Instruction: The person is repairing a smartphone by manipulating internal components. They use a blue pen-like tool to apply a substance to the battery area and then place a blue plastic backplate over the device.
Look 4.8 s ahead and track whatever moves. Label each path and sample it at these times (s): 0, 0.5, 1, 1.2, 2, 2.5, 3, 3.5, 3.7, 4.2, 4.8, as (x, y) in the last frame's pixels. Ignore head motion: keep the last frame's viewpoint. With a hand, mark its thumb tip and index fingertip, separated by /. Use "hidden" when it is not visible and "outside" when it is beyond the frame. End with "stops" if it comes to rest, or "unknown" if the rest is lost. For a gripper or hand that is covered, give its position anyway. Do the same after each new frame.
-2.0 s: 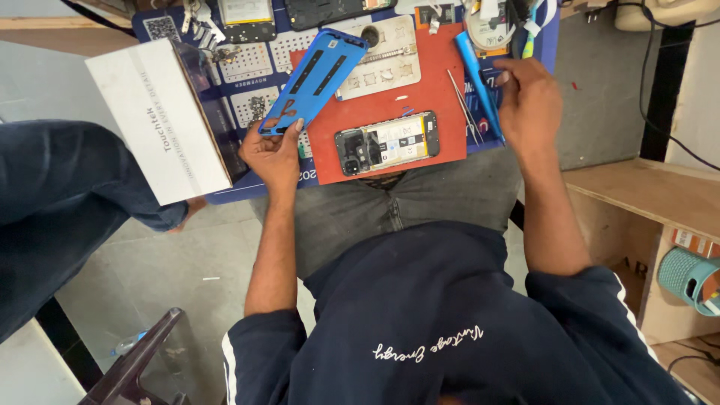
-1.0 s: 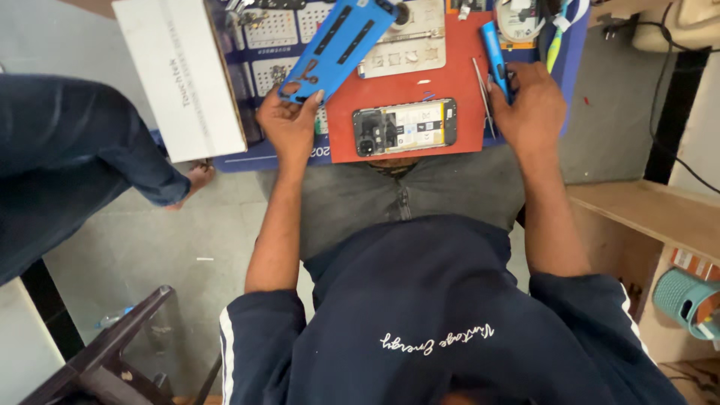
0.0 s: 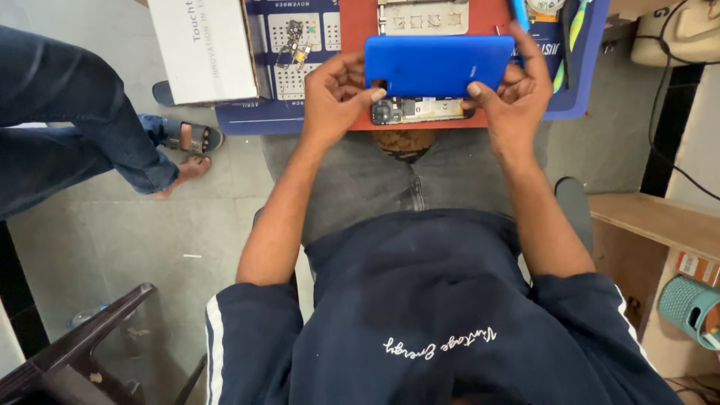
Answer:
blue phone back cover: (439, 66) (403, 156) (398, 170) (399, 165) (413, 165) (418, 162) (413, 165) (411, 167) (411, 167) (410, 166) (420, 158)
opened smartphone: (422, 110) (422, 104) (419, 97) (418, 93) (428, 94) stops
left hand: (380, 84)/(371, 49) (338, 141)/(343, 145) (335, 160)/(341, 157) (336, 159)/(341, 156) (346, 150)/(354, 155) (358, 157)/(366, 157) (360, 161)/(366, 157) (361, 163)/(368, 158) (362, 162)/(369, 158) (364, 160)/(364, 157) (367, 154)/(372, 142)
right hand: (469, 82)/(506, 31) (444, 141)/(450, 103) (438, 137)/(451, 98) (439, 135)/(454, 96) (463, 92)/(464, 83) (423, 139)/(426, 133) (396, 150)/(402, 144) (398, 148)/(399, 141) (396, 149)/(397, 141) (395, 146)/(396, 140) (451, 77)/(452, 74)

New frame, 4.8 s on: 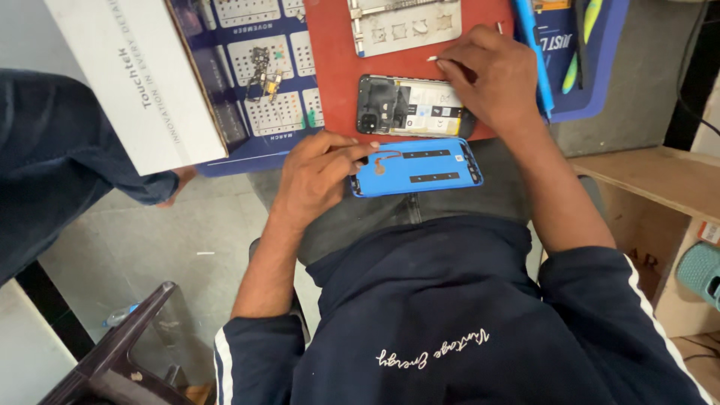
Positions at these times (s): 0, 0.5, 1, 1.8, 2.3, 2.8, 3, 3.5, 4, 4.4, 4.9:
blue phone back cover: (416, 166) (415, 164) (415, 163) (417, 174) (422, 175) (423, 168) (423, 167) (427, 163) (433, 162) (437, 162) (443, 161)
left hand: (360, 166)/(363, 155) (356, 163)/(359, 155) (358, 162)/(359, 155) (364, 173)/(356, 173) (367, 170)/(359, 170) (367, 160)/(367, 160) (368, 161)/(370, 159) (375, 153)/(382, 150) (389, 152)/(393, 146) stops
right hand: (446, 64)/(448, 61) (462, 56)/(458, 53) (451, 61)/(452, 62) (405, 148)/(405, 141) (414, 148)/(414, 143) (405, 153)/(405, 136) (402, 148)/(399, 136) (409, 134)/(405, 123) (412, 133)/(409, 125) (412, 128)/(411, 121) (417, 126)/(418, 119)

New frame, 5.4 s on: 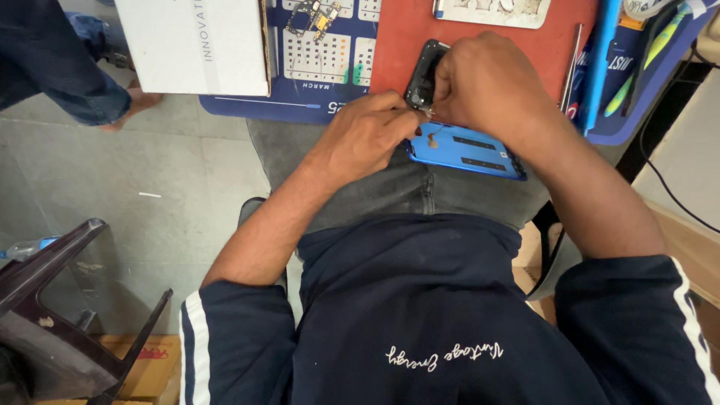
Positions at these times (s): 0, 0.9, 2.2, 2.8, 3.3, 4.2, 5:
blue phone back cover: (465, 151) (460, 147) (449, 148) (440, 151) (448, 150) (448, 143) (455, 144)
blue pen-like tool: (602, 54) (602, 54) (602, 54) (602, 54) (602, 54) (639, 58) (586, 8)
left hand: (404, 129)/(414, 122) (396, 125)/(416, 115) (382, 121)/(400, 119) (392, 122)/(405, 119) (386, 122)/(403, 119) (379, 122)/(386, 120) (386, 139)/(397, 125)
right hand: (442, 110)/(445, 99) (437, 107)/(444, 88) (483, 64)/(486, 62) (423, 119)/(428, 114) (469, 99)/(472, 95) (635, 49)/(671, 32) (565, 22)/outside

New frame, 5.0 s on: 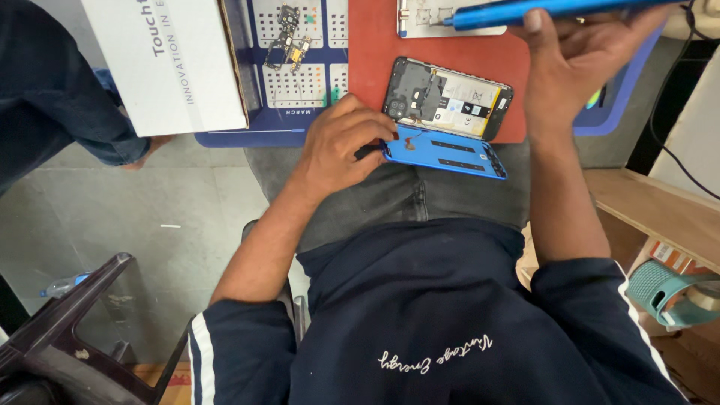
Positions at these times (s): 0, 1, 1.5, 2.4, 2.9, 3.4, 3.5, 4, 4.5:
blue pen-like tool: (551, 9) (565, 104) (552, 101) (548, 104) (553, 110) (557, 130) (535, 139) (497, 128) (487, 127)
left hand: (379, 153)/(386, 138) (404, 149)/(397, 127) (398, 137)/(397, 116) (398, 136)/(399, 129) (402, 145)/(395, 105) (390, 152)/(397, 138) (389, 151)/(400, 139) (394, 152)/(406, 139) (397, 152)/(406, 139)
right hand: (538, 23)/outside (531, 112)/(654, 88) (520, 108)/(640, 76) (510, 119)/(631, 79) (514, 126)/(639, 85) (504, 131)/(651, 119) (483, 137)/(626, 130) (457, 125)/(550, 122) (456, 134)/(535, 126)

